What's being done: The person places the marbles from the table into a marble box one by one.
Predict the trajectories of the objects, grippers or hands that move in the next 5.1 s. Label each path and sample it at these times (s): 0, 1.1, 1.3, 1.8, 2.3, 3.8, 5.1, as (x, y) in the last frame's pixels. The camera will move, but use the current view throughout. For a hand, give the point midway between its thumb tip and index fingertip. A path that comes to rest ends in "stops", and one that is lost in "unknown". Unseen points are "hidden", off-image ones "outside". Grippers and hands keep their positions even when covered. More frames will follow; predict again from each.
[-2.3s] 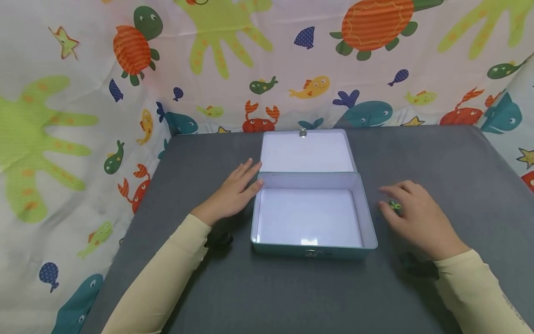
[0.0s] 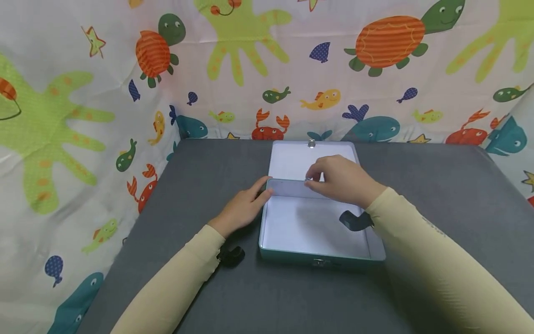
blue glass marble: (307, 181) (276, 210) stops
right hand: (308, 185) (279, 213) (280, 213) (282, 212) (294, 201) (391, 210) (384, 217)

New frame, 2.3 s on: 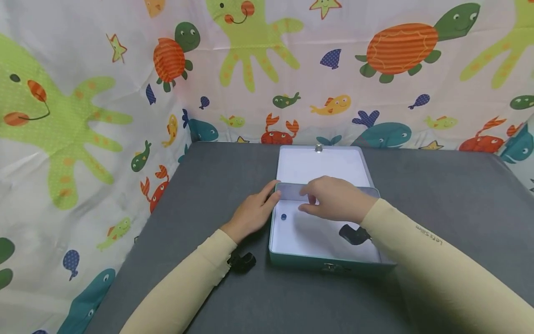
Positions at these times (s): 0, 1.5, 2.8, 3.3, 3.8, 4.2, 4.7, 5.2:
red glass marble: (397, 224) (397, 224) (395, 223) (397, 209) (384, 189) (358, 184) (327, 184) (308, 192)
right hand: (303, 205) (402, 216) (394, 224) (396, 211) (383, 191) (358, 185) (327, 187) (309, 196)

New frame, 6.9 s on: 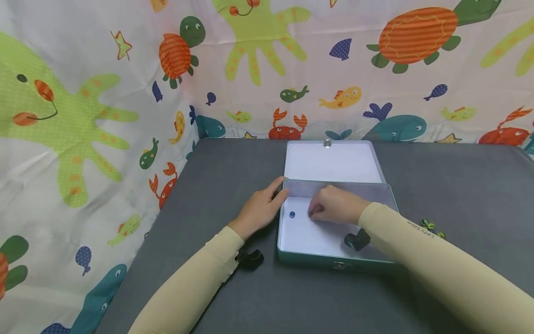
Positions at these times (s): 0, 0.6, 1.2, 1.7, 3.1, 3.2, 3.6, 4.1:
right hand: (311, 218) (312, 218) (310, 219) (310, 211) (347, 182) (352, 183) (373, 188) (393, 193)

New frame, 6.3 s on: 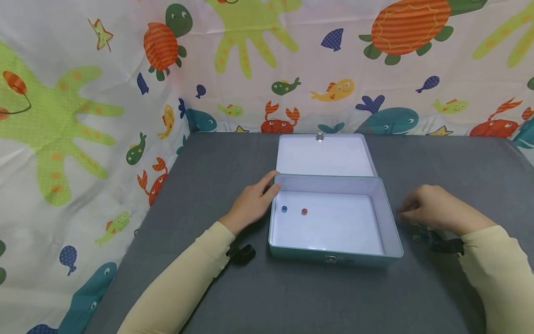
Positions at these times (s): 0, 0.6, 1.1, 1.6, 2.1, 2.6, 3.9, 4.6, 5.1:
green glass marble: (399, 215) (397, 200) (384, 182) (346, 184) (321, 192) (315, 203) (313, 211) (314, 213) (316, 215)
right hand: (400, 216) (396, 202) (383, 185) (347, 186) (322, 194) (315, 204) (314, 213) (314, 213) (312, 208)

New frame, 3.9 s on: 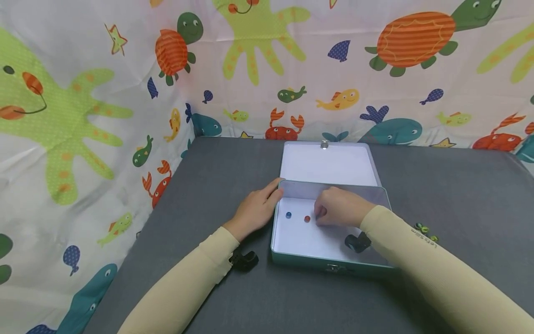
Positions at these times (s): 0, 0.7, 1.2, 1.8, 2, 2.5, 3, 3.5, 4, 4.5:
right hand: (318, 220) (317, 219) (316, 214) (326, 210) (331, 205) (354, 198) (373, 200) (386, 204) (403, 210) (414, 219)

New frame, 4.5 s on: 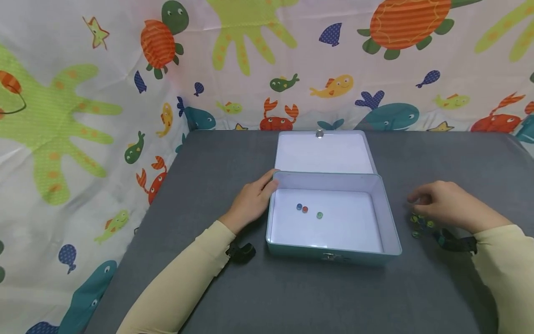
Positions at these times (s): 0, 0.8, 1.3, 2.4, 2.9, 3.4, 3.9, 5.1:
yellow-green glass marble: (415, 212) (414, 212) (412, 202) (385, 178) (369, 170) (347, 171) (326, 173) (312, 202)
right hand: (410, 206) (414, 212) (412, 203) (385, 179) (370, 174) (348, 173) (327, 177) (313, 203)

